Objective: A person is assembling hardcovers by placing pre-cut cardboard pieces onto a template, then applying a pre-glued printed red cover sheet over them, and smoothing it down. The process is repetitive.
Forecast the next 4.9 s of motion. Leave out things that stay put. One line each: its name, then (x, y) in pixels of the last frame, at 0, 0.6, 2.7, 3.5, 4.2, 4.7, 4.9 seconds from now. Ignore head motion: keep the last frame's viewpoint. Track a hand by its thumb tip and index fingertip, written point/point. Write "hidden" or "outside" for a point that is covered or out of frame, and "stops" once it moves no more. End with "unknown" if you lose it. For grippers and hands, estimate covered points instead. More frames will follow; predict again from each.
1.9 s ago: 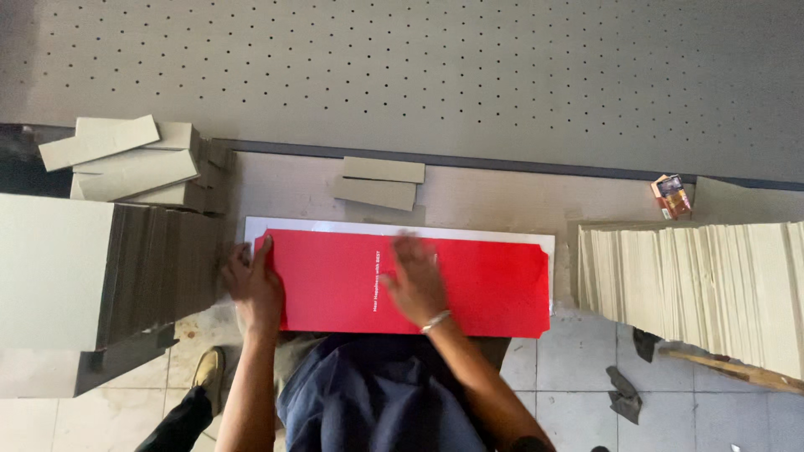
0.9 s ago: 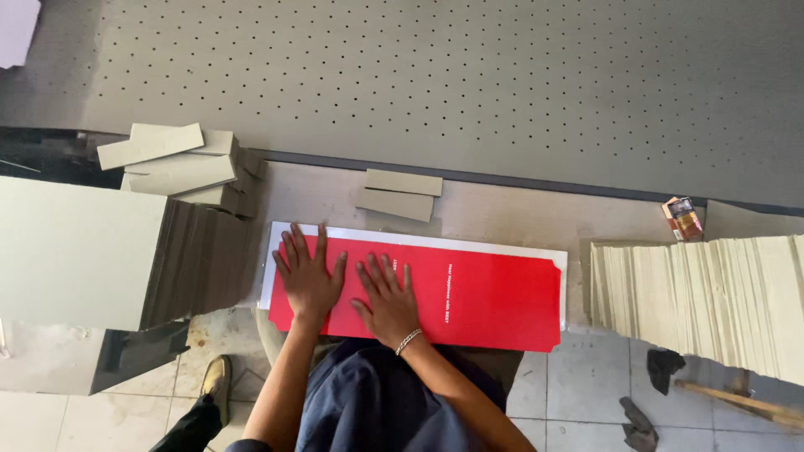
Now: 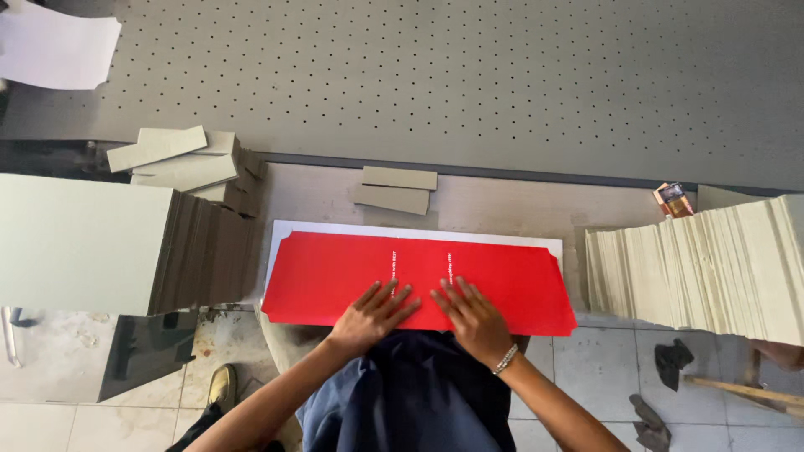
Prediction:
red printed cover sheet: (418, 284) (432, 147) (594, 106) stops
large grey cardboard panel: hidden hidden outside (497, 281) (501, 269) (489, 266) (499, 271)
large grey cardboard panel: (75, 245) (75, 245) (75, 245) (75, 245) (75, 245) (56, 249) (93, 265)
left hand: (394, 306)/(414, 298) (279, 136)/(263, 115) unknown
right hand: (452, 311)/(436, 292) (576, 151)/(593, 150) outside (489, 308)/(463, 294) (490, 321)/(467, 289) (479, 289)/(471, 284) (488, 322)/(468, 291)

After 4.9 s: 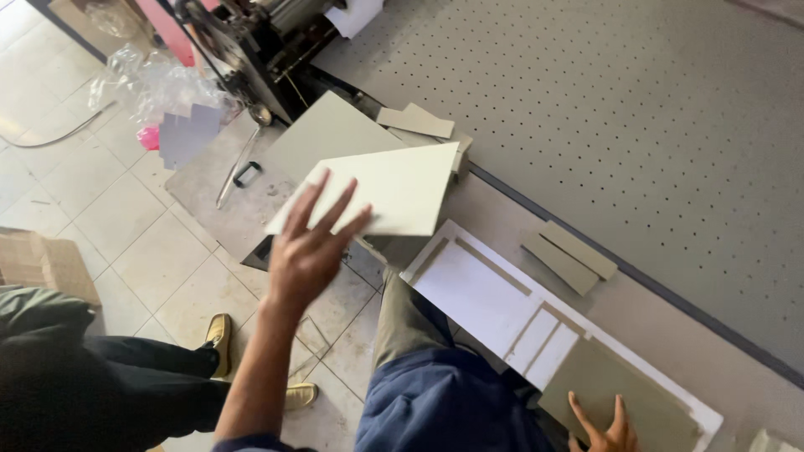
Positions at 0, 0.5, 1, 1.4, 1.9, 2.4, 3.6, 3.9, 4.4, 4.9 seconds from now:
large grey cardboard panel: (371, 191) (461, 299) (469, 302) (471, 298) (473, 300) stops
narrow cardboard spine strip: (579, 250) (579, 250) (579, 250) (579, 250) (579, 250) (579, 250) (622, 293) (558, 359) (558, 366) (548, 358)
narrow cardboard spine strip: (560, 264) (560, 264) (560, 264) (560, 264) (560, 264) (560, 264) (549, 247) (540, 258) (531, 341) (532, 342)
left hand: (341, 221)/(369, 209) (459, 342)/(481, 337) (456, 338)/(484, 343) (445, 335)/(484, 339) (513, 329)/(528, 314) (511, 328)/(528, 315) (515, 241)/(535, 241) (508, 278)/(530, 265) (518, 379)/(534, 350) (521, 365)/(534, 347)
right hand: (573, 440)/(574, 397) (571, 436)/(571, 393) (572, 435)/(572, 395) (560, 433)/(572, 392) (574, 386)/(596, 369) (584, 364)/(599, 358) (604, 323)/(631, 306) (539, 382)/(568, 361) (533, 379)/(563, 366) (532, 371)/(551, 353)

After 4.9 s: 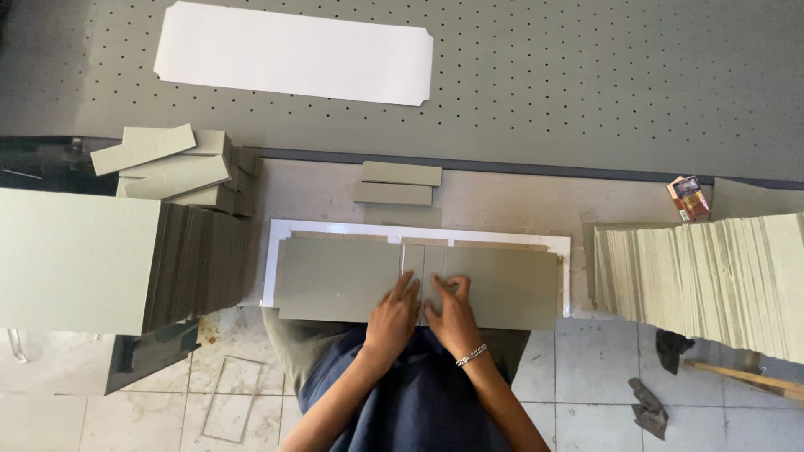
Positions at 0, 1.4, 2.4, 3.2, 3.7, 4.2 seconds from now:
red printed cover sheet: (294, 54) (294, 54) (294, 54) (521, 113) (451, 151) (422, 275)
left hand: (415, 306)/(417, 283) (417, 302)/(419, 262) (374, 273)/(378, 255) (414, 156)/(416, 157) (227, 150)/(243, 177) unknown
right hand: (426, 305)/(433, 277) (433, 328)/(428, 269) (468, 196)/(481, 175) (450, 162)/(451, 134) (513, 201)/(527, 200) (544, 251)/(541, 235)

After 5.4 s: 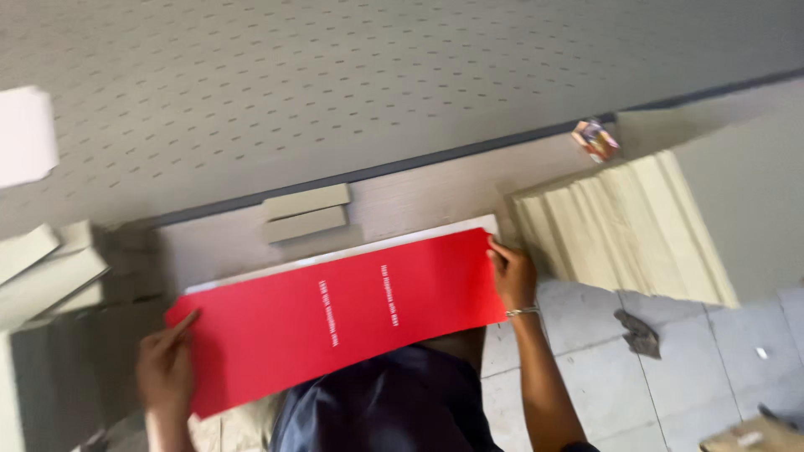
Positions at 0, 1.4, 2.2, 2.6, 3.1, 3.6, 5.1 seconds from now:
red printed cover sheet: (345, 314) (347, 310) (355, 305) (338, 308) (347, 312) (345, 309) (445, 62)
left hand: (183, 344)/(187, 312) (222, 327)/(219, 302) (398, 302)/(387, 268) (254, 299)/(219, 279) (335, 333)/(312, 298) (313, 338)/(329, 319) (291, 317)/(272, 304)
right hand: (490, 250)/(489, 239) (430, 258)/(437, 241) (431, 251)/(447, 217) (315, 304)/(310, 270) (409, 304)/(413, 259) (434, 297)/(399, 293) (440, 277)/(434, 262)

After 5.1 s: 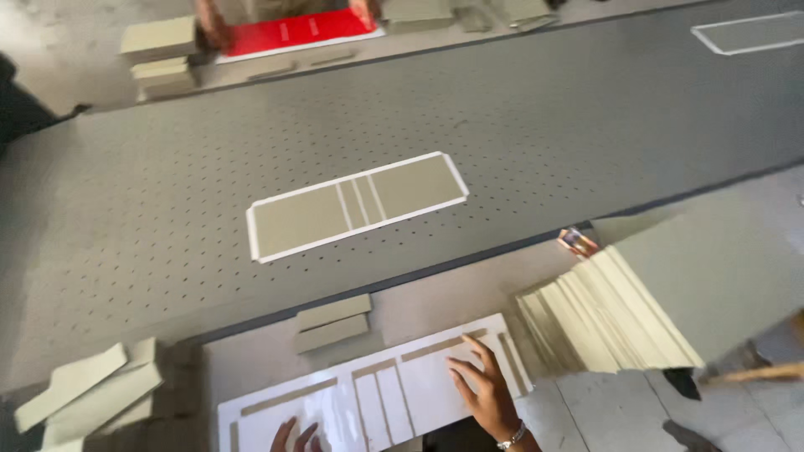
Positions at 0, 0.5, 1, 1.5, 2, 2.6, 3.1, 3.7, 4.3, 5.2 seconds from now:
large grey cardboard panel: (710, 276) (711, 274) (675, 350) (476, 379) (465, 376) (473, 367) (463, 375) stops
large grey cardboard panel: outside outside outside outside outside outside outside (306, 431) stops
narrow cardboard spine strip: (332, 333) (332, 333) (332, 333) (332, 333) (332, 333) (332, 333) (332, 333) (332, 333) (332, 333) (303, 345)
right hand: (454, 373)/(447, 359) (708, 391)/(803, 311) (742, 434)/(685, 409) (480, 416)/(449, 413) (470, 415)/(438, 409) (463, 437)/(443, 401) (452, 437)/(434, 410) (448, 439)/(434, 412) (359, 315)/(343, 290) (376, 322)/(358, 285)

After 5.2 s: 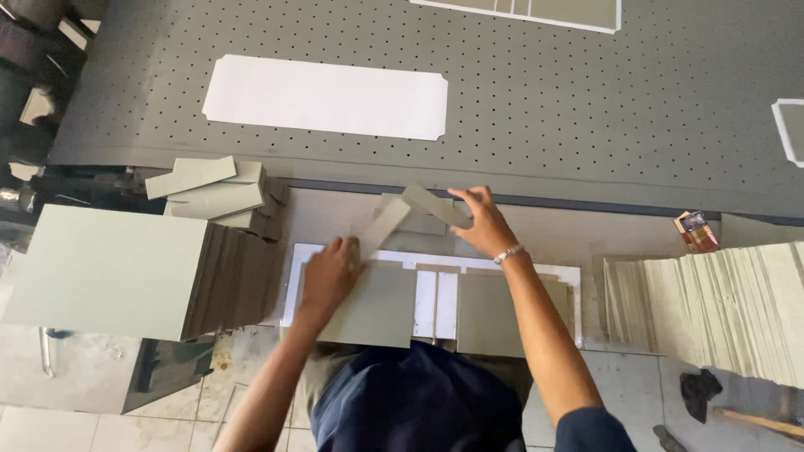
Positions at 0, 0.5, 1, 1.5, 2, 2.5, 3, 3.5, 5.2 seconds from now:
red printed cover sheet: (325, 97) (325, 97) (325, 97) (325, 97) (325, 97) (325, 97) (325, 97) (325, 97) (701, 235)
narrow cardboard spine strip: (436, 206) (456, 305) (445, 306) (448, 307) (446, 313) stops
narrow cardboard spine strip: (382, 227) (421, 302) (424, 303) (425, 305) (423, 311) stops
left hand: (364, 268)/(357, 242) (430, 342)/(422, 302) (429, 332)/(424, 301) (428, 318)/(429, 287) (430, 310)/(429, 287) (428, 305)/(429, 282) (417, 279)/(416, 257) (378, 303)/(364, 278) (461, 199)/(464, 188)
right hand: (455, 232)/(450, 190) (448, 336)/(459, 309) (436, 331)/(448, 304) (442, 316)/(449, 281) (441, 319)/(448, 278) (442, 198)/(445, 177) (445, 165)/(463, 133) (470, 308)/(493, 273) unknown

